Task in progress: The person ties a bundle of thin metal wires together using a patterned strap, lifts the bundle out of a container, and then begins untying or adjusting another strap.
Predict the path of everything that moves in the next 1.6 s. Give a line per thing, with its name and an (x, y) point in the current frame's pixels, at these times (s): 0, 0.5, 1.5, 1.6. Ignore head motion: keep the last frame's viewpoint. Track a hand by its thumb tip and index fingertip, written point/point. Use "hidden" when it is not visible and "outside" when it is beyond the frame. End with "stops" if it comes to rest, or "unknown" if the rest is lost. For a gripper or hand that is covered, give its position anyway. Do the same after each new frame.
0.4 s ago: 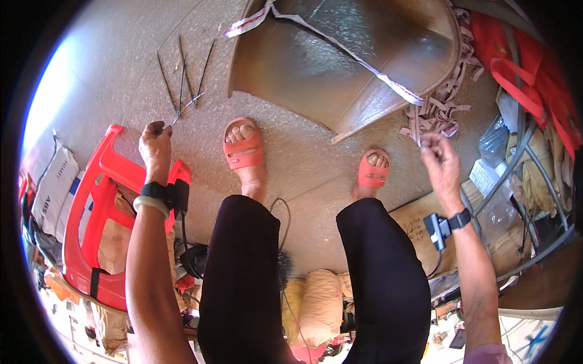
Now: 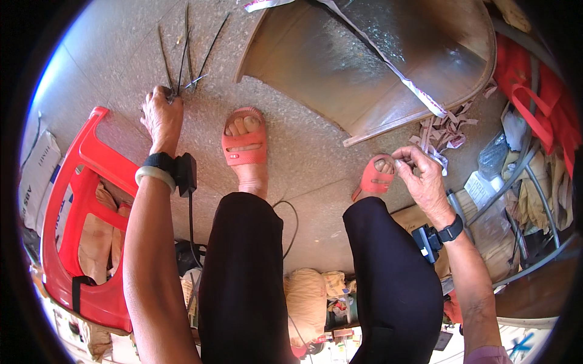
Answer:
bundle of thin metal wires: (185, 56) (202, 45) hidden hidden
left hand: (175, 100)/(167, 92) (193, 78)/(181, 71) outside outside

